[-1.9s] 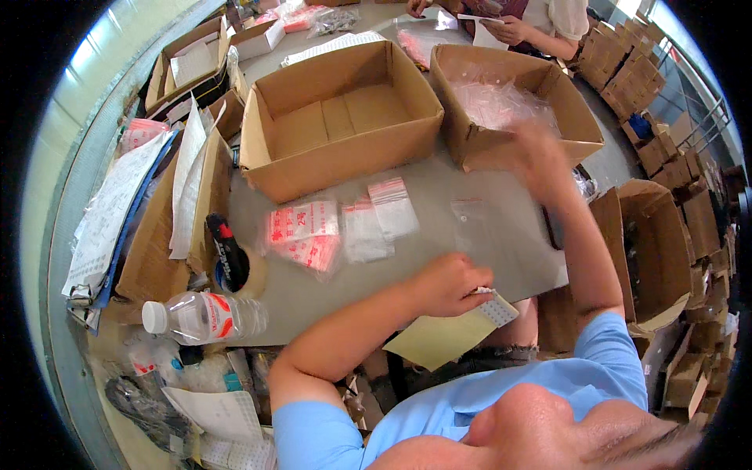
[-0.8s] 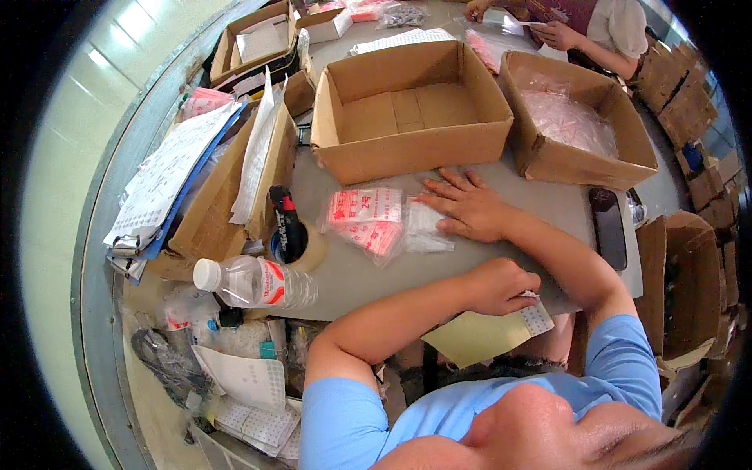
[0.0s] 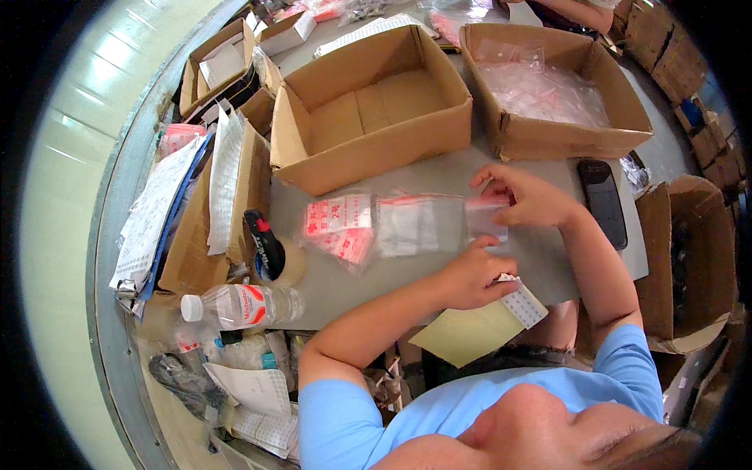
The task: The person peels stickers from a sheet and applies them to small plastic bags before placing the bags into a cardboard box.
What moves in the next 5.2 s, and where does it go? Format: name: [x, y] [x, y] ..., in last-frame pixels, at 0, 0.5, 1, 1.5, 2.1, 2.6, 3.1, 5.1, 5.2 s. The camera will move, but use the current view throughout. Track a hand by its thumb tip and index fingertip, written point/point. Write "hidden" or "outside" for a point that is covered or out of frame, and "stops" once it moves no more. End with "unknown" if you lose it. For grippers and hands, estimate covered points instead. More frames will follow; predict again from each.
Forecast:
yellow sticker sheet: [478, 328] [483, 319] [486, 318] [490, 318] [493, 315] [494, 308] [496, 315] [474, 325] [474, 326]
thin stack of clear zip bags: [486, 219] [463, 198] [475, 209] [475, 212] [473, 212] [453, 208] stops
small clear zip bag: hidden hidden hidden [499, 227] [510, 233] [510, 233] [510, 233] [513, 240] [516, 239]
left hand: [514, 290]/[505, 284] [514, 274]/[504, 270] [513, 265]/[502, 262] [515, 264]/[505, 259] [517, 272]/[510, 266] [509, 255]/[500, 252] [516, 283]/[510, 277] [521, 297]/[503, 292] [521, 297]/[503, 291]
right hand: [497, 218]/[486, 199] [481, 192]/[490, 188] [492, 195]/[481, 177] [506, 191]/[494, 178] [495, 191]/[496, 185] [518, 196]/[505, 172] [507, 197]/[508, 180] [540, 239]/[537, 219] [544, 235]/[542, 214]

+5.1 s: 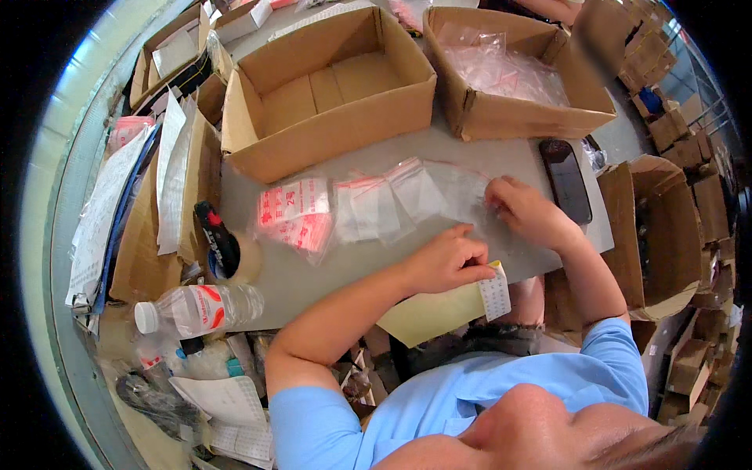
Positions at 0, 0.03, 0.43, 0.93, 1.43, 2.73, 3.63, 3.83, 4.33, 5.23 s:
yellow sticker sheet: [447, 308] [446, 309] [446, 308] [453, 304] [469, 279] [468, 301] [472, 296] [471, 299] [472, 301] [477, 294]
thin stack of clear zip bags: [415, 189] [415, 189] [415, 189] [415, 189] [415, 189] [415, 189] [431, 185] [434, 187] [445, 164] [431, 176]
small clear zip bag: [456, 190] [456, 190] [451, 187] [463, 185] [458, 181] [474, 206] hidden hidden hidden hidden
left hand: [492, 274]/[472, 271] [491, 274]/[471, 271] [494, 273]/[472, 268] [495, 270]/[477, 261] [484, 226]/[466, 226] [492, 262]/[472, 256] [488, 254]/[475, 249] [489, 258]/[475, 254] [489, 267]/[478, 260] [488, 256]/[471, 252]
right hand: [504, 217]/[500, 196] [507, 212]/[505, 191] [482, 204]/[475, 187] [472, 186]/[477, 172] [487, 224]/[492, 209] [485, 200]/[481, 181] [443, 191]/[431, 169] [449, 197]/[434, 177] [435, 164]/[444, 161] [430, 174]/[418, 144]

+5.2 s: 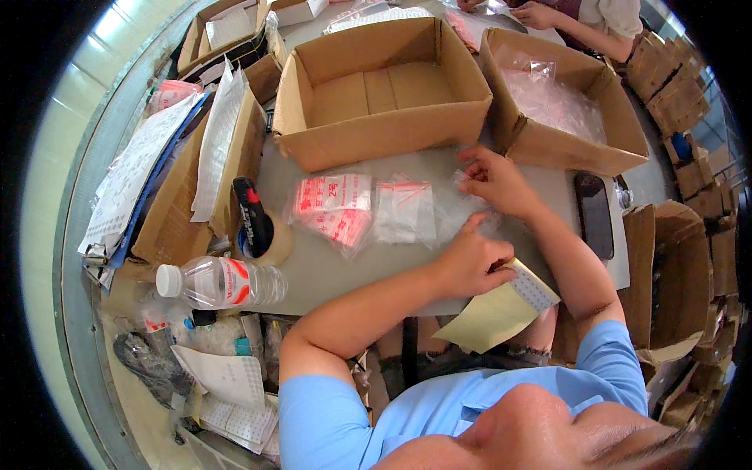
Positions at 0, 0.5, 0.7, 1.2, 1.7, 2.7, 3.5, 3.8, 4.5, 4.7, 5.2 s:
yellow sticker sheet: [497, 311] [497, 313] [497, 314] [505, 307] [514, 282] [492, 292] [486, 296] [480, 322] [469, 324] [469, 325] [481, 314]
left hand: [513, 277]/[497, 271] [510, 284]/[496, 275] [509, 289]/[497, 279] [512, 276]/[494, 265] [504, 237]/[483, 242] [507, 248]/[504, 245] [506, 249]/[497, 249] [513, 293]/[511, 286] [506, 305]/[511, 297] [508, 303]/[514, 299] [516, 288]/[516, 276]
right hand: [469, 190]/[461, 159] [469, 181]/[465, 165] [459, 164]/[466, 159] [477, 178]/[467, 167] [544, 253]/[545, 231] [531, 258]/[532, 244] [547, 262]/[550, 256] [543, 230]/[544, 220] [484, 213]/[479, 195] [491, 196]/[492, 183] [492, 181]/[497, 176]

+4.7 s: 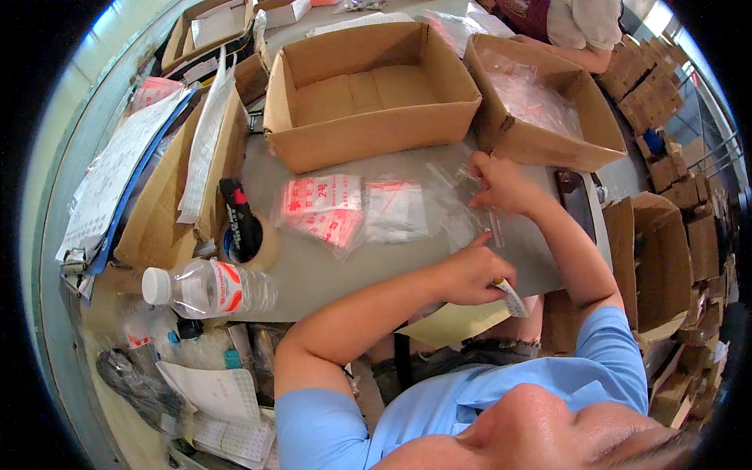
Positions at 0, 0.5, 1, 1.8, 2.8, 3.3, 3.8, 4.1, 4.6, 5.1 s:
yellow sticker sheet: [464, 321] [476, 308] [487, 277] [467, 318] [466, 318] [467, 320] [464, 325] [462, 323] [464, 321] [471, 317]
small clear zip bag: [437, 181] [437, 181] [437, 181] [442, 168] [517, 173] hidden hidden hidden hidden hidden
small clear zip bag: [472, 186] [471, 185] [483, 190] hidden [522, 174] hidden hidden hidden hidden hidden
small clear zip bag: [472, 228] [472, 228] [472, 228] [472, 228] [472, 228] [472, 228] [539, 167] hidden hidden hidden
left hand: [500, 297]/[506, 292] [509, 281]/[508, 269] [495, 223]/[486, 225] [513, 273]/[506, 263] [508, 289]/[506, 276] [509, 301]/[511, 290] [503, 313]/[506, 304] [505, 308]/[510, 297] [508, 305]/[511, 295] [509, 298]/[512, 288]
right hand: [478, 194]/[478, 182] [478, 180]/[482, 175] [523, 228]/[525, 219] [444, 176]/[451, 168] [517, 181]/[517, 168] [528, 172]/[531, 141] [535, 163]/[537, 156] [481, 135]/[474, 110] [438, 213]/[422, 181] [461, 211]/[460, 195]

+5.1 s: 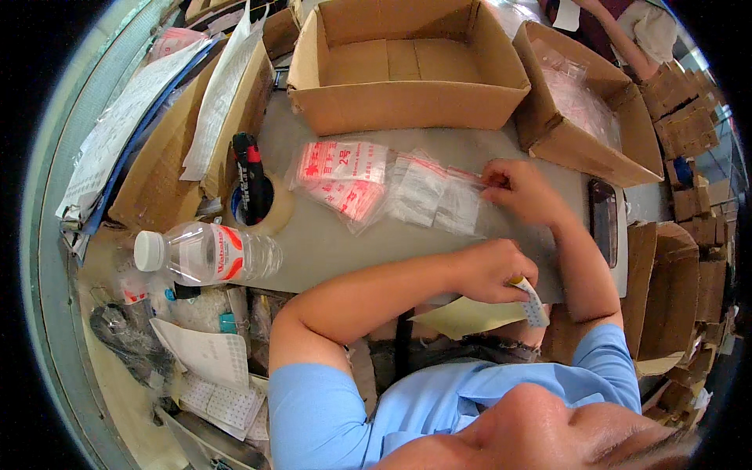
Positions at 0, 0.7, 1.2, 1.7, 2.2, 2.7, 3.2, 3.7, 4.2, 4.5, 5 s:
yellow sticker sheet: [479, 315] [478, 315] [478, 316] [478, 313] [487, 314] [505, 274] [497, 269] [492, 277] [477, 309] [474, 312] [476, 320]
small clear zip bag: [459, 203] [476, 220] [482, 222] [491, 224] [498, 210] stops
small clear zip bag: hidden hidden hidden hidden [509, 180] [534, 189] [535, 187] [535, 187] [522, 194] [525, 202] [532, 210]
left hand: [522, 303]/[526, 292] [521, 300]/[522, 290] [519, 296]/[522, 287] [517, 296]/[517, 286] [519, 288]/[519, 282] [514, 225]/[507, 215] [501, 211]/[489, 208] [510, 217]/[492, 219] [523, 279]/[509, 265] [523, 281]/[510, 267] [525, 292]/[518, 277]
right hand: [487, 202]/[488, 185] [465, 194]/[471, 183] [483, 191]/[481, 185] [494, 172]/[489, 165] [509, 171]/[521, 173] [542, 183]/[551, 175] [523, 211]/[527, 201] [537, 220]/[542, 212] [534, 225]/[530, 208] [543, 209]/[541, 189] [521, 210]/[525, 197]

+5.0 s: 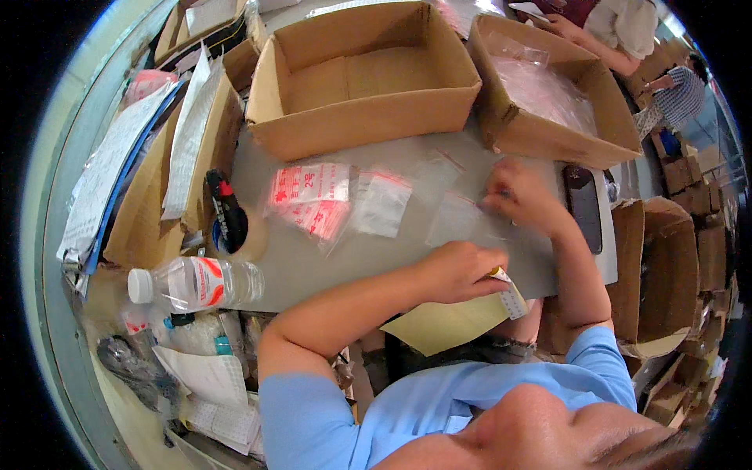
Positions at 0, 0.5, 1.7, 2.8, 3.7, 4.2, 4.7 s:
yellow sticker sheet: [456, 322] [471, 291] [470, 292] [446, 323] [445, 322] [443, 321] [459, 321]
stack of clear zip bags: [382, 203] [382, 203] [382, 203] [382, 203] [382, 203] [393, 206] [411, 212]
small clear zip bag: [436, 176] [436, 176] [436, 176] [460, 194] hidden hidden hidden
small clear zip bag: [503, 206] hidden [497, 204] [504, 230] hidden hidden hidden
left hand: [504, 290]/[495, 274] [501, 241]/[486, 233] [503, 240]/[482, 233] [498, 310]/[499, 288] [501, 309]/[504, 287] [497, 309]/[497, 289] [486, 300]/[483, 287]
right hand: [493, 206]/[494, 193] [488, 219]/[492, 207] [498, 214]/[503, 204] [468, 208]/[468, 185] [523, 111]/[532, 81] [411, 221]/[397, 179] [419, 205]/[421, 169]

